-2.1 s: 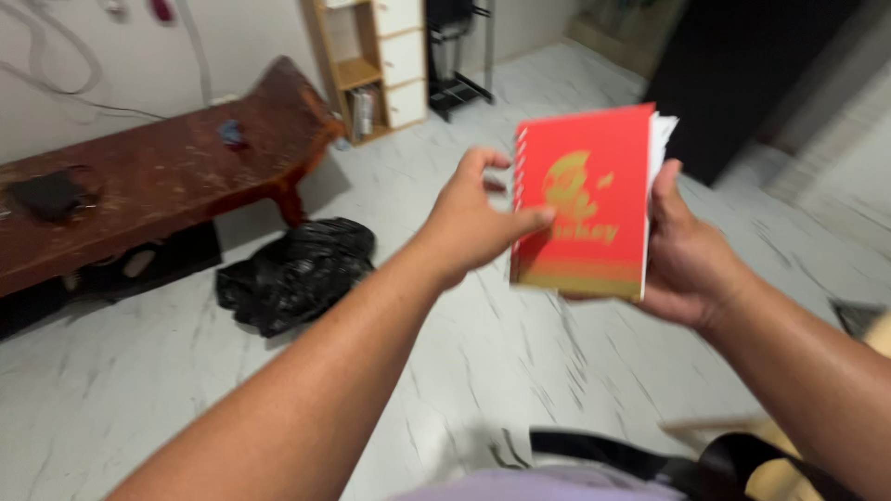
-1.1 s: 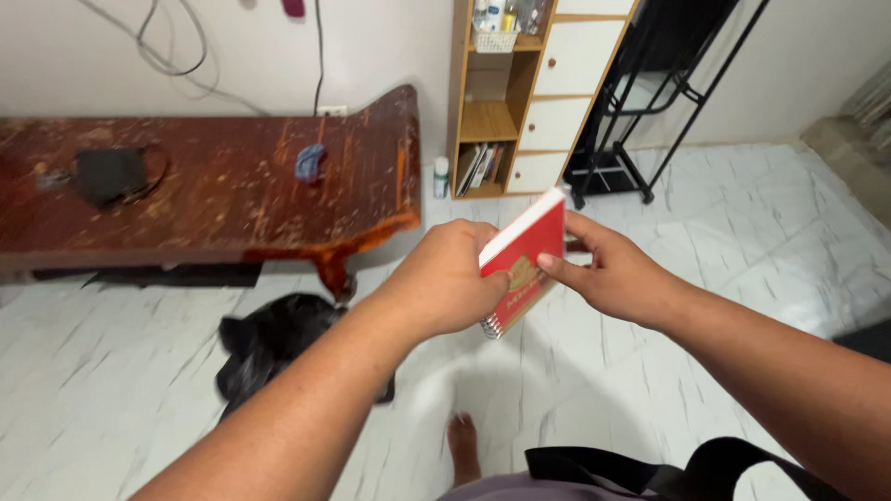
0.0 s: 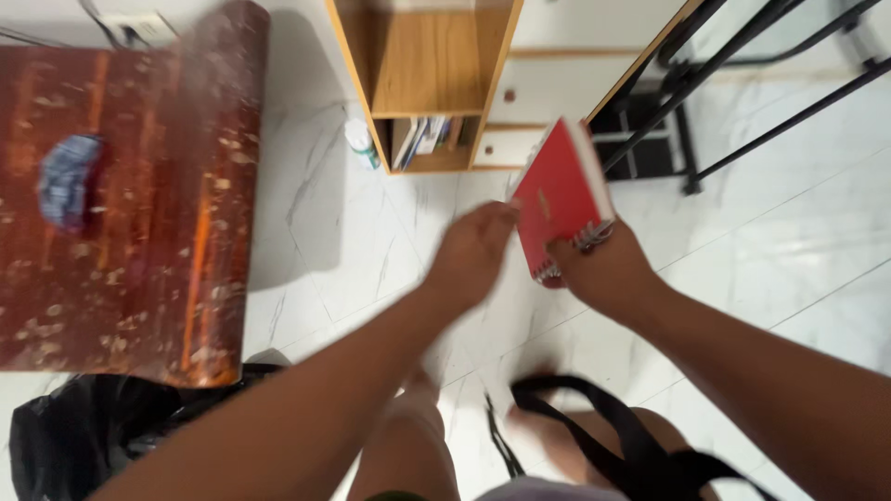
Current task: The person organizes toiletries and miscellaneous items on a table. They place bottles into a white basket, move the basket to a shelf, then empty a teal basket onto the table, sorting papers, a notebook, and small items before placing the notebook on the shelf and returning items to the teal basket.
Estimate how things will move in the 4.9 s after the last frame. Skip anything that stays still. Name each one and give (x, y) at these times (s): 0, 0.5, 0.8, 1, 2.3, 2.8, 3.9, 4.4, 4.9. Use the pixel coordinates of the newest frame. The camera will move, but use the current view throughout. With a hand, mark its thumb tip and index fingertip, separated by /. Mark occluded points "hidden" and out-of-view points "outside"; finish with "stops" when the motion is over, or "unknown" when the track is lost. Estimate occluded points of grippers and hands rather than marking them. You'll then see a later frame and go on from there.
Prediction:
red spiral notebook: (562, 199) (513, 158) (508, 154) (502, 150) (507, 94) (479, 87) hidden hidden hidden
left hand: (516, 217)/(524, 219) (462, 151)/(467, 120) (469, 129)/(484, 95) (466, 126)/(478, 104) (479, 130)/(479, 116) (481, 113)/(478, 83) (284, 277)/(305, 312) unknown
right hand: (552, 244)/(559, 218) (510, 184)/(513, 177) (503, 175)/(508, 181) (499, 169)/(504, 179) (493, 122)/(507, 112) (470, 145)/(475, 137) (324, 301)/(297, 286) unknown

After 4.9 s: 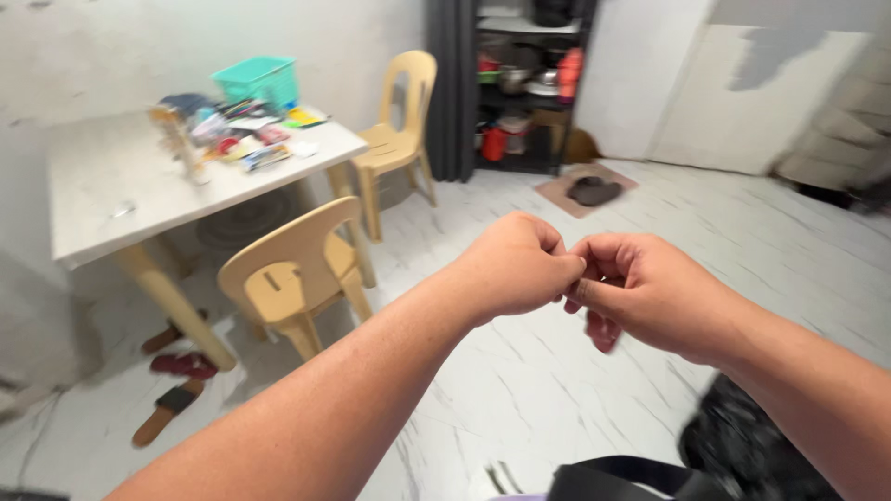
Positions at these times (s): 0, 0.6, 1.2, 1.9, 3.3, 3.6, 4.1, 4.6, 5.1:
yellow tube with blue cap: (301, 116) (301, 116) (301, 116) (301, 116) outside outside stops
left hand: (586, 250)/(561, 279) (251, 75)/(252, 94) (117, 120)/(123, 128) (58, 99)/(66, 108) (63, 182)/(46, 181) (32, 178)/(21, 176) outside outside outside
right hand: (572, 276)/(561, 282) (252, 86)/(274, 106) (120, 120)/(141, 126) (64, 105)/(81, 115) outside outside outside outside outside

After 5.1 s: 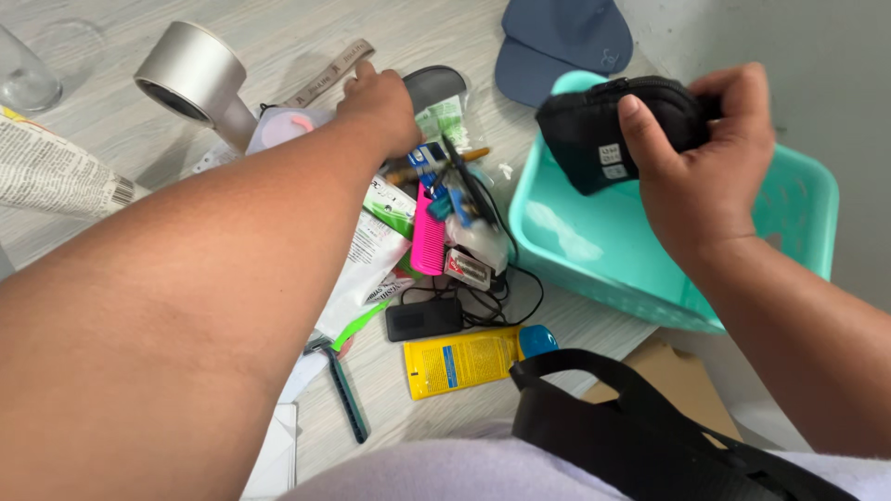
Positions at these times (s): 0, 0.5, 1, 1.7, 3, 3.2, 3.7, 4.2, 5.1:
black zip pouch: (615, 135) (551, 169) (558, 171) hidden hidden hidden (589, 123) (599, 114) hidden
gray glasses case: (426, 90) (415, 51) (589, 85) (569, 132) (548, 54) stops
gray glasses case: (230, 239) (230, 239) (230, 239) hidden (511, 165) (476, 174) (507, 143) (517, 108) (564, 157)
white packet with purple pen: (373, 244) (373, 244) (373, 244) (373, 244) (373, 244) (373, 244) (373, 244) (373, 244) (322, 222)
left hand: (422, 138)/(391, 89) (410, 86)/(387, 49) (572, 140)/(561, 58) (323, 187)/(316, 177) (547, 144)/(514, 90) (553, 148)/(513, 109) (551, 157)/(542, 94) (554, 167)/(551, 43) (342, 151)/(320, 145)
right hand: (626, 103)/(697, 96) (545, 166)/(567, 129) (573, 113)/(573, 97) (562, 162)/(604, 83) (584, 146)/(581, 92) (594, 125)/(574, 90) (547, 187)/(574, 91) (567, 183)/(641, 60) (504, 177)/(511, 98)

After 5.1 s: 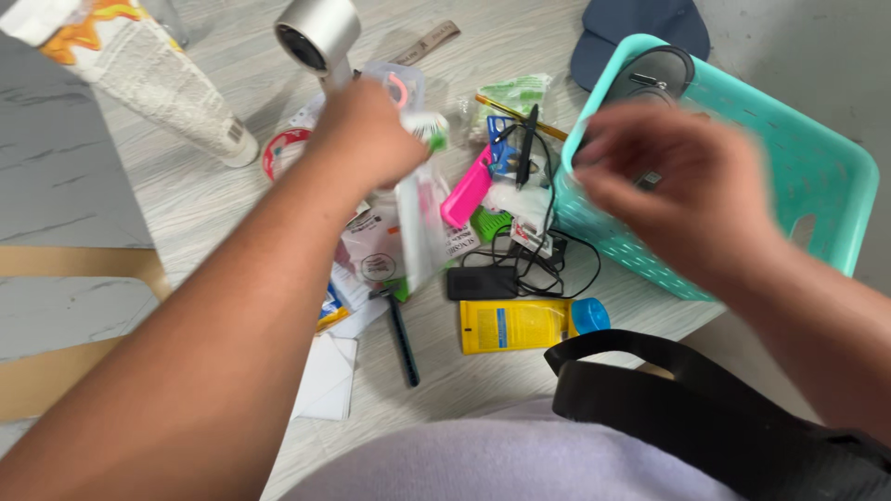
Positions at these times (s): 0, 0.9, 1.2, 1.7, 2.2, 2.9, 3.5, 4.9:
white packet with purple pen: (420, 202) (613, 132) (546, 216) (776, 128) (819, 144) (862, 119) stops
pink comb: (468, 191) (468, 191) (468, 191) (468, 191) (511, 160) (503, 137) (813, 150) hidden
black pen: (526, 145) (526, 145) (526, 145) (526, 145) (526, 145) (526, 145) (529, 173) (767, 138)
left hand: (415, 147)/(394, 140) (468, 182)/(444, 189) (487, 34)/(536, 97) (475, 130)/(474, 139) (493, 175)/(487, 156) (482, 141)/(471, 122) (559, 103)/(539, 111) (639, 164)/(640, 144)
right hand: (577, 188)/(593, 117) (640, 114)/(621, 103) (581, 174)/(564, 136) (807, 93)/(845, 81) (786, 159)/(795, 160) (754, 197)/(753, 207) (845, 86)/(809, 92) (812, 114)/(772, 125)

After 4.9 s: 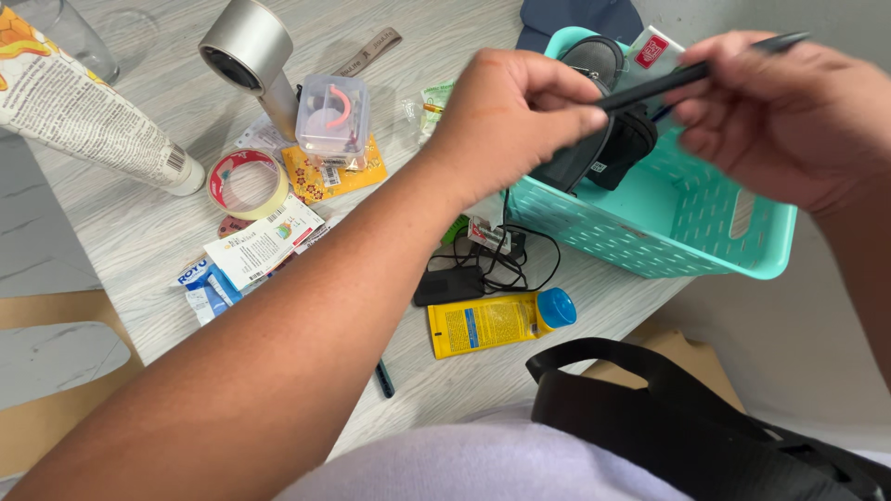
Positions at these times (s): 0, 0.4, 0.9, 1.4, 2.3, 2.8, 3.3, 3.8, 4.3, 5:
black pen: (689, 75) (775, 115) hidden hidden hidden hidden hidden hidden hidden hidden
small black remote: (448, 285) (448, 285) (448, 285) (445, 262) (440, 220) (521, 178) (705, 178) hidden hidden hidden
yellow tube with blue cap: (496, 321) (496, 321) (496, 321) (545, 243) (503, 231) outside stops
black power adapter with cord: (504, 252) (504, 252) (504, 252) (504, 252) (504, 252) (536, 229) (552, 217) (516, 212) (515, 191) (647, 84)
left hand: (586, 125)/(585, 105) (405, 124)/(408, 125) (475, 239)/(469, 222) (495, 259)/(500, 207) (416, 210)/(432, 209) (473, 176)/(498, 162) (533, 239)/(502, 176) (492, 172)/(479, 166) (459, 136)/(471, 148) (467, 185)/(382, 80)
right hand: (745, 52)/(709, 68) (760, 57)/(752, 95) (705, 158)/(714, 159) (586, 292)/(573, 247) (556, 289)/(533, 226) (568, 183)/(529, 185) (729, 166)/(723, 158) (652, 179)/(653, 174) (539, 179)/(525, 129) (640, 66)/outside

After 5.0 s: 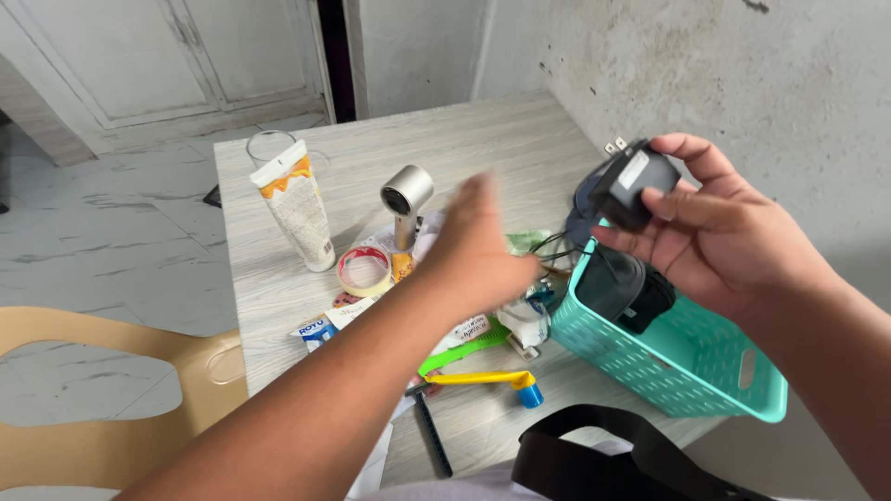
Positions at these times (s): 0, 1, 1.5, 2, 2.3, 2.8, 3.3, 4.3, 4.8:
black power adapter with cord: (633, 186) (667, 189) (623, 178) (633, 175) (635, 194) (629, 239) (623, 222) outside outside
left hand: (527, 253)/(486, 171) (617, 143)/(614, 151) (592, 200)/(619, 198) (602, 253)/(606, 257) (598, 223)/(582, 226) (619, 197)/(596, 188) (610, 164)/(568, 161) (400, 250)/(419, 259) (366, 164)/(484, 213)
right hand: (659, 192)/(656, 138) (698, 180)/(634, 169) (658, 192)/(621, 157) (657, 182)/(632, 151) (656, 194)/(617, 161) (661, 229)/(604, 219) (656, 230)/(598, 148) outside outside

